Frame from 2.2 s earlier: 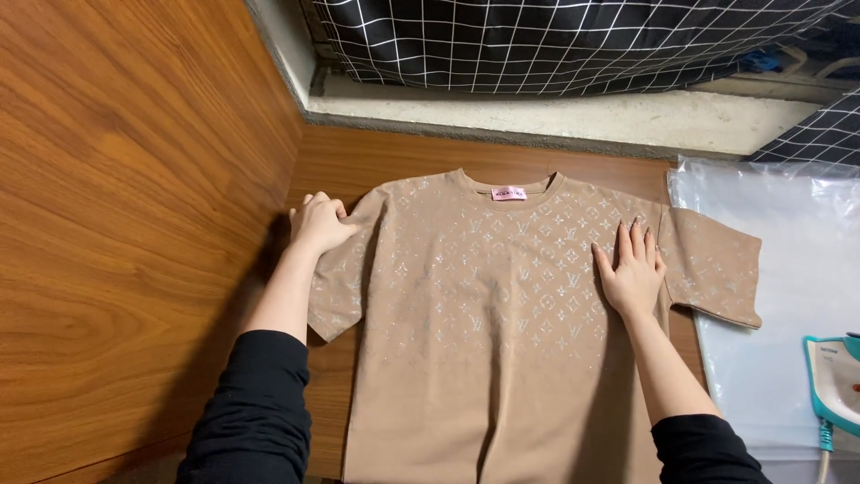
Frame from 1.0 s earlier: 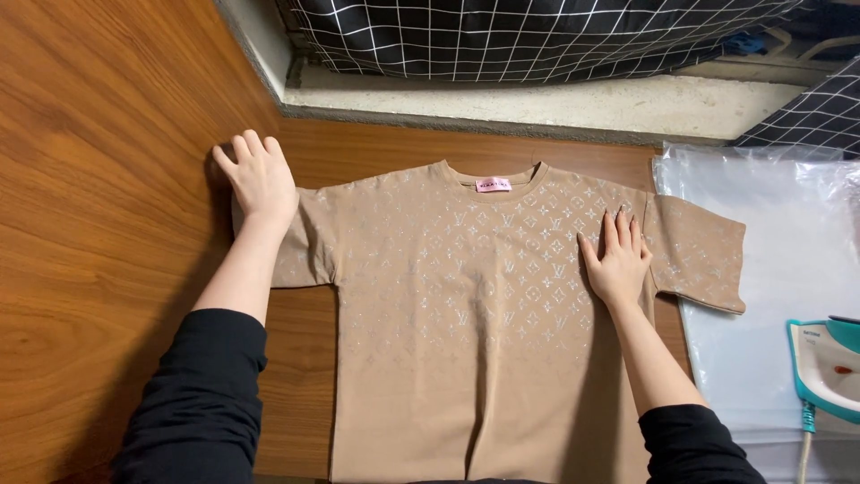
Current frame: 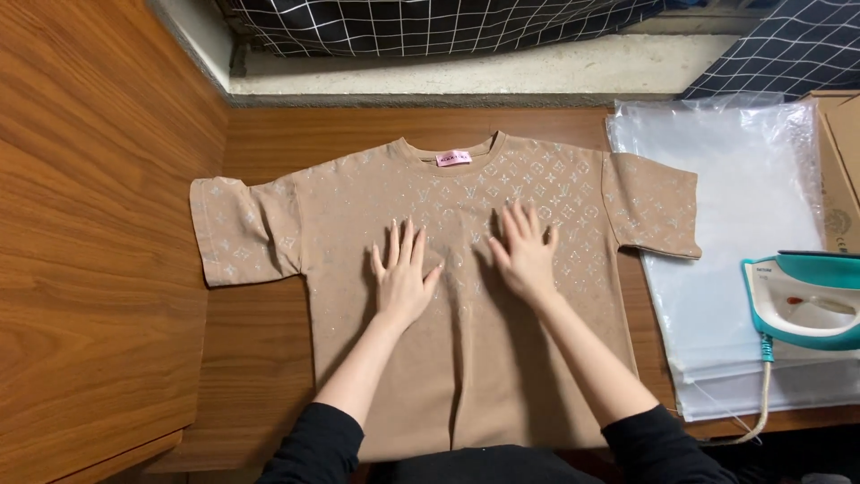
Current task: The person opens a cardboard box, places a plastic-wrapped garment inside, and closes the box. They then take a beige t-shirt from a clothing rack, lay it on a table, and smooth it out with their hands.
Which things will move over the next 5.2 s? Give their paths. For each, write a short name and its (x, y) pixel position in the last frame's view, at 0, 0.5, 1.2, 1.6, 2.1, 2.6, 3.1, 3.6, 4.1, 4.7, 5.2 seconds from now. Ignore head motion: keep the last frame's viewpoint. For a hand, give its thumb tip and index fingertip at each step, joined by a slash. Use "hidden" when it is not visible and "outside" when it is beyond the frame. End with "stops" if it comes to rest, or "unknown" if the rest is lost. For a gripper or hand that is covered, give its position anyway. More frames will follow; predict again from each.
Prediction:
left hand: (437, 265)/(419, 230) (429, 274)/(411, 241) (384, 334)/(366, 306) (324, 381)/(288, 387) (313, 401)/(302, 410) (294, 398)/(285, 409) (307, 398)/(293, 414) (314, 372)/(298, 383) (312, 331)/(298, 349) (312, 279)/(301, 295) (310, 262)/(298, 271)
right hand: (492, 236)/(508, 206) (517, 274)/(533, 242) (558, 336)/(577, 317) (613, 380)/(640, 375) (627, 398)/(640, 409) (641, 393)/(650, 403) (629, 389)/(641, 400) (619, 364)/(638, 376) (619, 328)/(627, 336) (614, 288)/(621, 300) (612, 273)/(618, 285)

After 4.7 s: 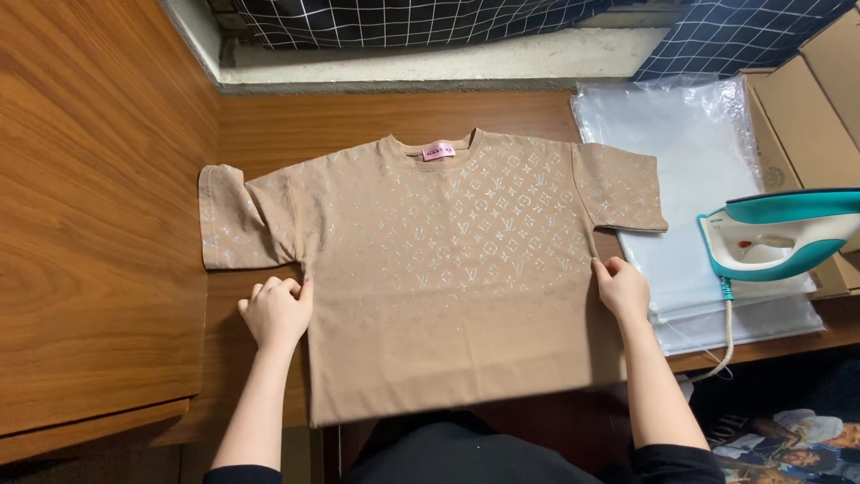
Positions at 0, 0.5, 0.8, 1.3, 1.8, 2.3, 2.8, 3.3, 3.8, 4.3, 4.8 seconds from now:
left hand: (311, 281)/(302, 298) (307, 264)/(296, 275) (323, 242)/(306, 238) (448, 205)/(439, 172) (440, 188)/(431, 161) (443, 187)/(427, 151) (425, 180)/(410, 152) (350, 192)/(323, 170) (263, 193)/(259, 165) (242, 182)/(232, 187) (222, 171)/(207, 161)
right hand: (594, 262)/(600, 273) (591, 249)/(597, 259) (581, 228)/(600, 214) (447, 209)/(446, 176) (444, 186)/(450, 155) (441, 190)/(446, 151) (459, 173)/(473, 146) (549, 175)/(571, 154) (427, 174)/(440, 141) (419, 181)/(430, 150) (419, 180)/(430, 151)

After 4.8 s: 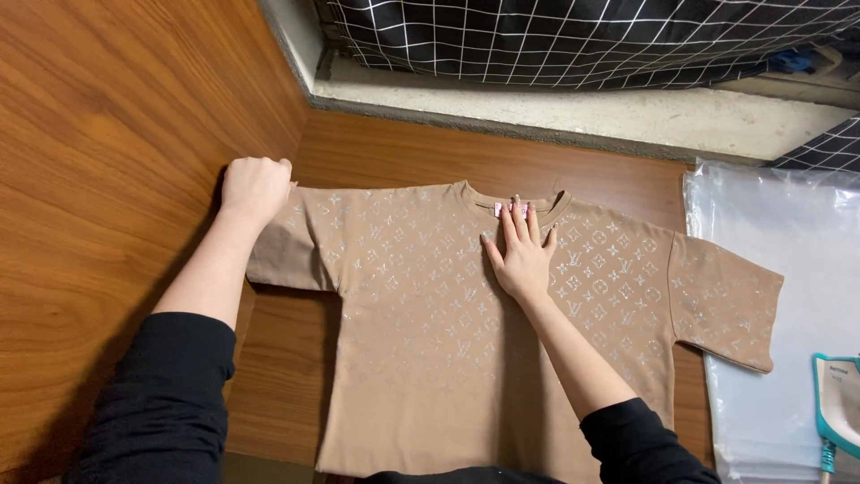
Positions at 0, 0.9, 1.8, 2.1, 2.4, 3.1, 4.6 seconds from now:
left hand: (288, 189)/(277, 177) (316, 273)/(295, 245) (488, 245)/(477, 210) (484, 248)/(475, 212) (484, 249)/(475, 213) (484, 250)/(476, 214) (521, 259)/(515, 218)
right hand: (482, 239)/(502, 208) (486, 240)/(504, 210) (489, 240)/(509, 206) (532, 241)/(559, 211) (621, 264)/(650, 239) (669, 267)/(701, 252) outside

